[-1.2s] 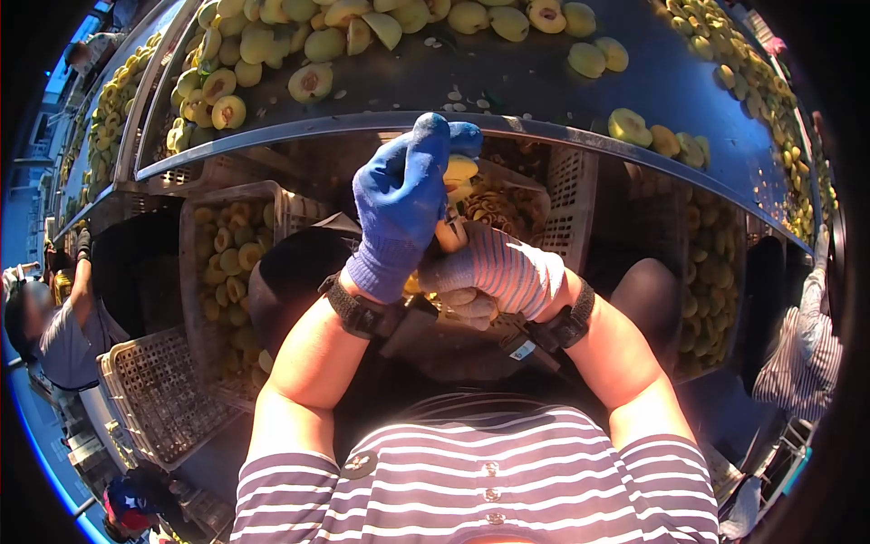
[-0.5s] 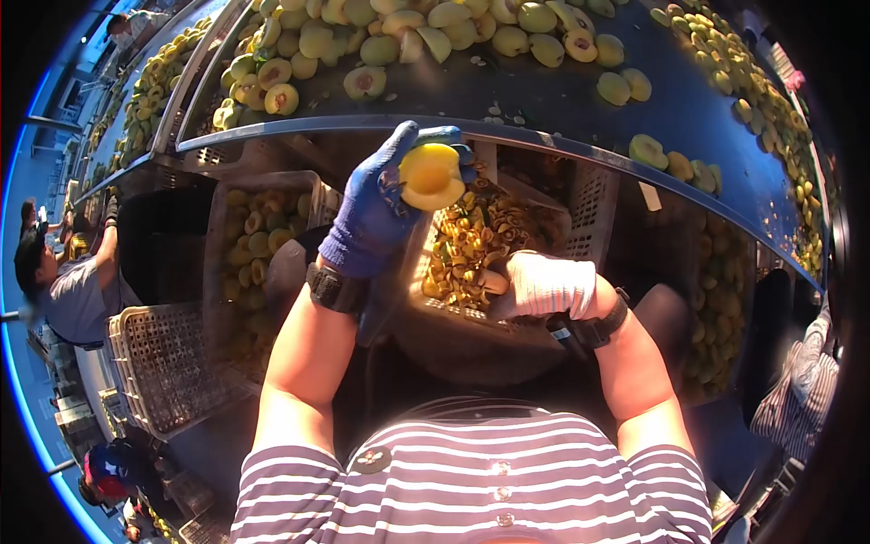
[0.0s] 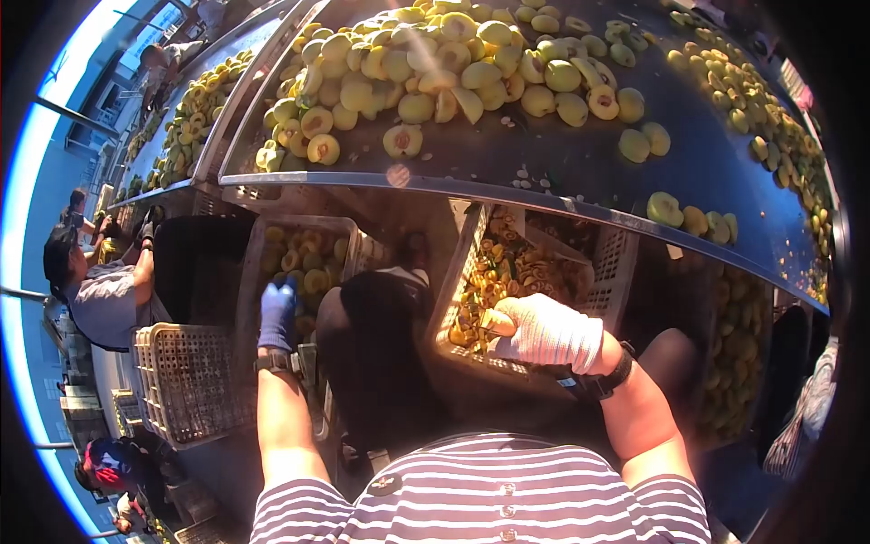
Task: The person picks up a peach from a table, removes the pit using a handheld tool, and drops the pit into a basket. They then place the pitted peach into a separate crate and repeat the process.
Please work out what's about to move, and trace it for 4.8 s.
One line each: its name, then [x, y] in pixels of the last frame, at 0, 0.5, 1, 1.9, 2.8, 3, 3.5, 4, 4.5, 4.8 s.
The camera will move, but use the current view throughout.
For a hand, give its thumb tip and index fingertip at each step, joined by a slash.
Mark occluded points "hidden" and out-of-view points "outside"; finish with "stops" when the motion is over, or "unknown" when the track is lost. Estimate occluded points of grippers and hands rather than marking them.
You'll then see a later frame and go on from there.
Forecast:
yellow peach half: [402, 140] [443, 150] [482, 238] [491, 241] [497, 246] [499, 250] [521, 253] [523, 258] [528, 268] [531, 267]
wooden-handled pitting tool: [495, 322] [533, 252] [516, 259] [508, 262] [510, 269] [509, 276] [514, 283] [513, 288] [513, 294] [514, 304]
left hand: [296, 282]/[293, 275] [449, 146]/[442, 125] [452, 186]/[495, 191] [469, 196]/[505, 204] [465, 199]/[510, 208] [485, 194]/[517, 213] [529, 213]/[540, 229] [527, 206]/[545, 233] [536, 222]/[549, 245] [516, 218]/[545, 241]
right hand: [492, 345]/[506, 331] [510, 284]/[520, 271] [487, 288]/[489, 268] [483, 292]/[482, 264] [485, 298]/[484, 273] [485, 314]/[488, 308] [487, 322]/[501, 319] [492, 323]/[515, 334] [491, 333]/[503, 338] [497, 344]/[515, 348]

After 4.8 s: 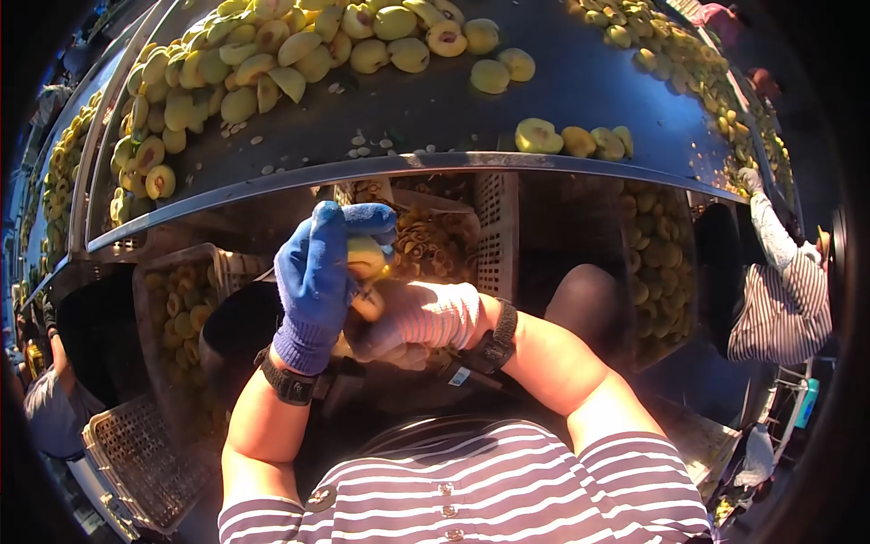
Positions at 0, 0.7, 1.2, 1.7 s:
yellow peach half: [363, 257] [347, 235] [315, 259] hidden
wooden-handled pitting tool: [366, 299] [416, 258] [399, 226] [370, 282]
left hand: [326, 205]/[379, 217] [369, 249]/[339, 187] [332, 271]/[310, 207] [115, 305]/[114, 294]
right hand: [360, 351]/[383, 349] [387, 309]/[401, 302] [377, 299]/[369, 278] [373, 305]/[384, 283]

